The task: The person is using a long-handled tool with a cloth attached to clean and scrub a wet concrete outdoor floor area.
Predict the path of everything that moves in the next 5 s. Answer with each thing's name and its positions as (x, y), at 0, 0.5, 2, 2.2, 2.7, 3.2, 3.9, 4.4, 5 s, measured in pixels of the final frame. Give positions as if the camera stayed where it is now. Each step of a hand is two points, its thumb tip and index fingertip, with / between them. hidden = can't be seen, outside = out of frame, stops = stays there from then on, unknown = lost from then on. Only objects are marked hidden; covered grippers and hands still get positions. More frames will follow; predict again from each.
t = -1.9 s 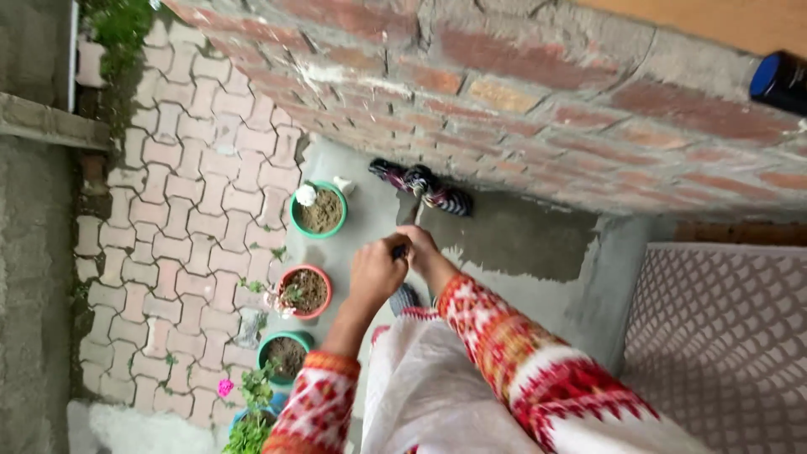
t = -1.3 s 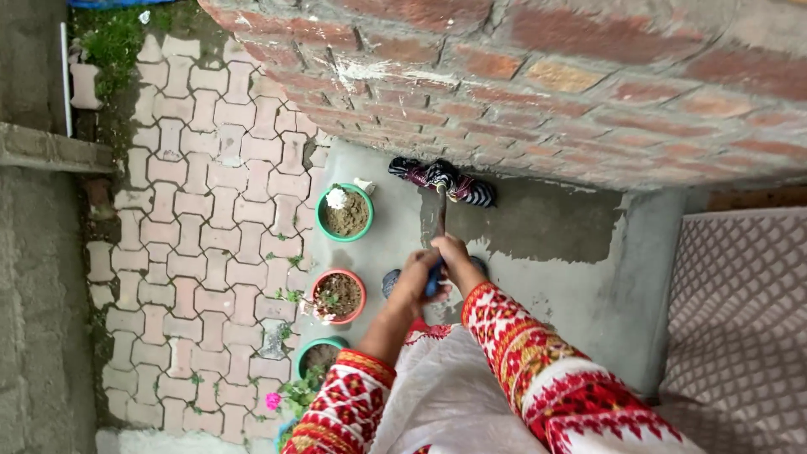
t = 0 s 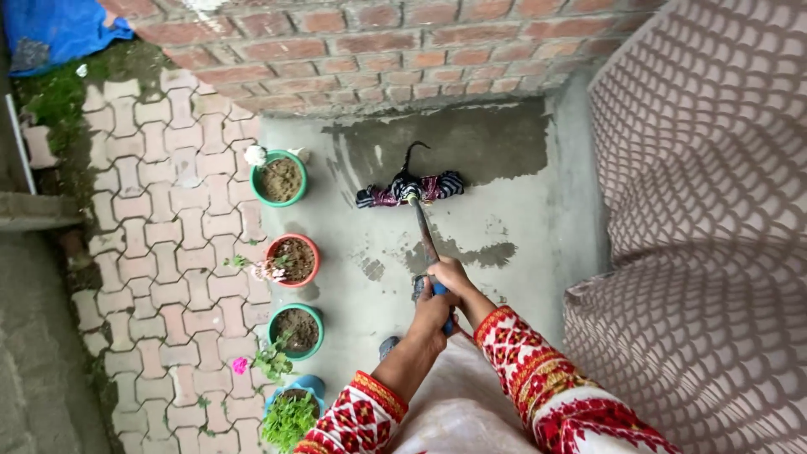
long-handled mop with striped cloth: (425, 235) (437, 292) (508, 322) (478, 379) outside outside outside outside (446, 444)
left hand: (457, 298)/(427, 278) (458, 374)/(451, 358) (514, 370)/(509, 364) (472, 434)/(466, 429) outside outside outside outside outside
right hand: (431, 269)/(431, 269) (435, 332)/(432, 332) (507, 312)/(498, 305) (474, 365)/(469, 357) (445, 445)/(444, 431) outside outside/(493, 446) outside (441, 453)/(437, 423)

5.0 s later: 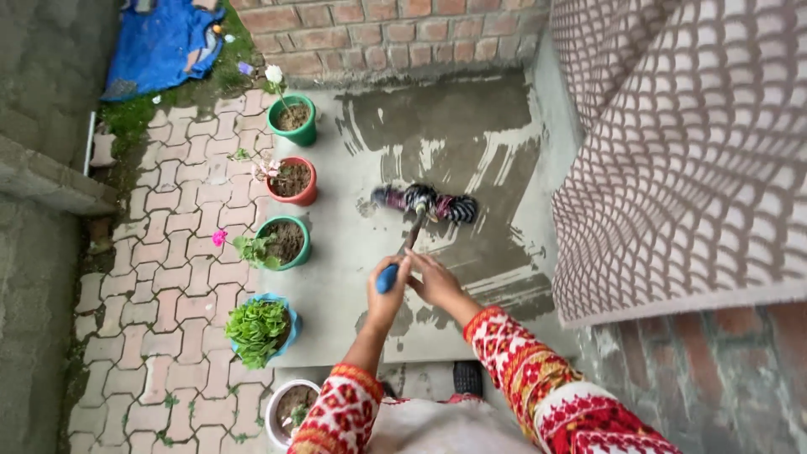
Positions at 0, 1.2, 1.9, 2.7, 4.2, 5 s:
long-handled mop with striped cloth: (414, 232) (431, 289) (527, 122) (532, 229) (523, 295) (378, 332)
left hand: (408, 261)/(407, 263) (457, 285)/(440, 301) (546, 154)/(526, 148) (550, 286)/(549, 269) (528, 335)/(519, 330) (363, 365)/(360, 355)
right hand: (412, 279)/(410, 249) (420, 290)/(434, 287) (516, 150)/(515, 143) (524, 263)/(515, 250) (494, 307)/(502, 308) (367, 335)/(377, 334)

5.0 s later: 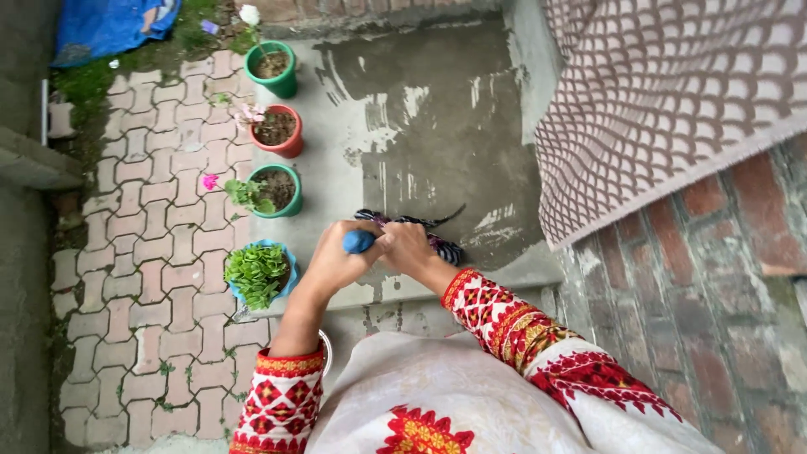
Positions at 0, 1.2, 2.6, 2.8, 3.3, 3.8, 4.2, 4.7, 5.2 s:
long-handled mop with striped cloth: (393, 232) (394, 201) (418, 138) (424, 151) (447, 129) (459, 137) (450, 127) (431, 142) (387, 92)
left hand: (389, 242)/(384, 238) (418, 278)/(408, 279) (426, 181)/(432, 186) (439, 194)/(449, 205) (448, 200)/(437, 194) (480, 218)/(493, 223) (479, 216)/(488, 223) (422, 198)/(427, 202) (416, 200)/(423, 202)
right hand: (379, 248)/(387, 247) (399, 262)/(401, 259) (428, 171)/(429, 162) (437, 188)/(434, 180) (443, 176)/(450, 170) (471, 185)/(476, 174) (466, 168)/(471, 155) (454, 185)/(460, 170) (401, 125)/(403, 111)

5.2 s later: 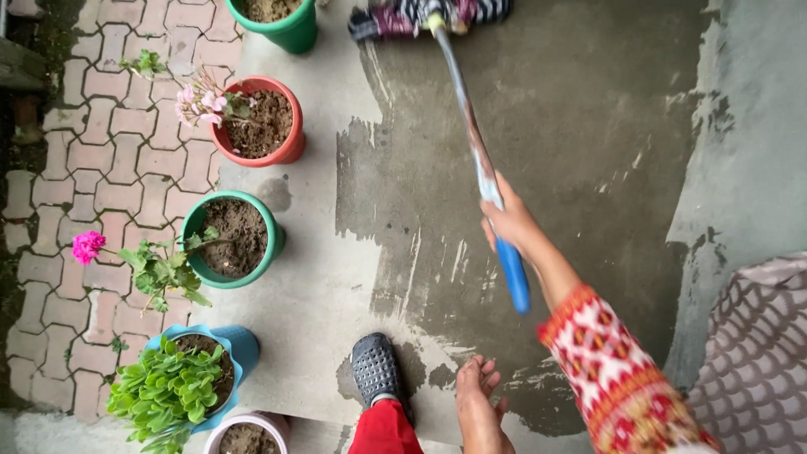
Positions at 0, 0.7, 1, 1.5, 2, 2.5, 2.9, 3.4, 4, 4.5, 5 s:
long-handled mop with striped cloth: (472, 126) (466, 207) (439, 133) (459, 160) (451, 282) (422, 387) outside outside outside outside outside
left hand: (471, 364)/(481, 358) (485, 357)/(513, 366) (448, 348)/(467, 341) (457, 343)/(466, 330) (488, 421)/(503, 423) outside outside outside outside outside outside
right hand: (482, 204)/(492, 169) (474, 282)/(484, 247) (435, 188)/(444, 160) (467, 210)/(478, 180) (462, 331)/(471, 293) (443, 393)/(435, 368) (373, 453)/(387, 432) outside outside outside outside

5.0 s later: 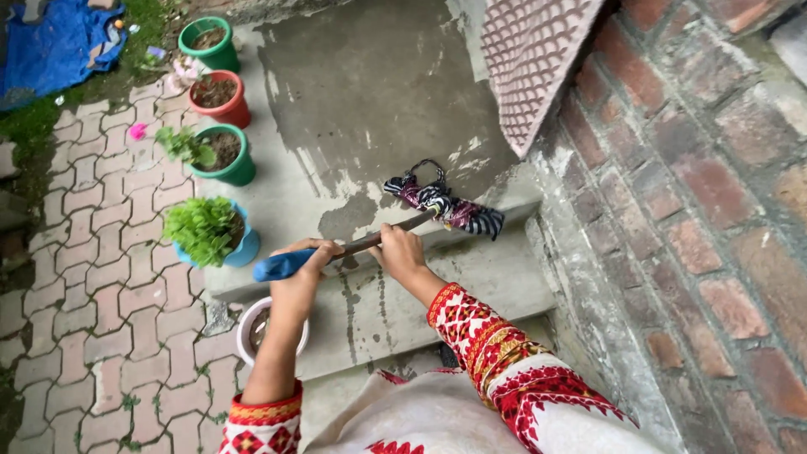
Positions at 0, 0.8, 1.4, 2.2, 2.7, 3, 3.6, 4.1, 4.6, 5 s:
long-handled mop with striped cloth: (385, 236) (280, 228) (292, 209) (317, 342) outside outside (399, 450) (409, 435) outside outside
left hand: (328, 244)/(338, 247) (267, 281)/(260, 272) (296, 247)/(295, 246) (299, 402)/(310, 400) outside outside outside outside outside outside
right hand: (372, 247)/(384, 233) (289, 237)/(283, 215) (293, 244)/(290, 226) (298, 352)/(306, 336) (321, 390)/(316, 392) (315, 423)/(317, 422) (393, 400)/(392, 402) (396, 435)/(395, 443) outside outside

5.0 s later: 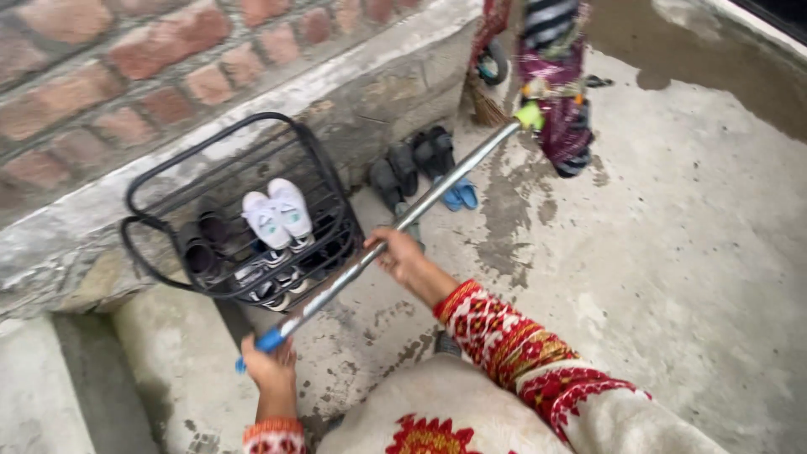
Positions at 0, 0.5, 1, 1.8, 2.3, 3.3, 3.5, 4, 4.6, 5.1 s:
long-handled mop with striped cloth: (403, 223) (552, 179) (635, 95) outside outside outside outside outside outside outside
left hand: (246, 334)/(271, 333) (386, 165)/(387, 180) (493, 57)/(490, 70) outside outside outside outside outside outside outside
right hand: (373, 230)/(372, 237) (541, 166)/(538, 168) (632, 88)/(628, 88) outside outside outside outside outside outside outside

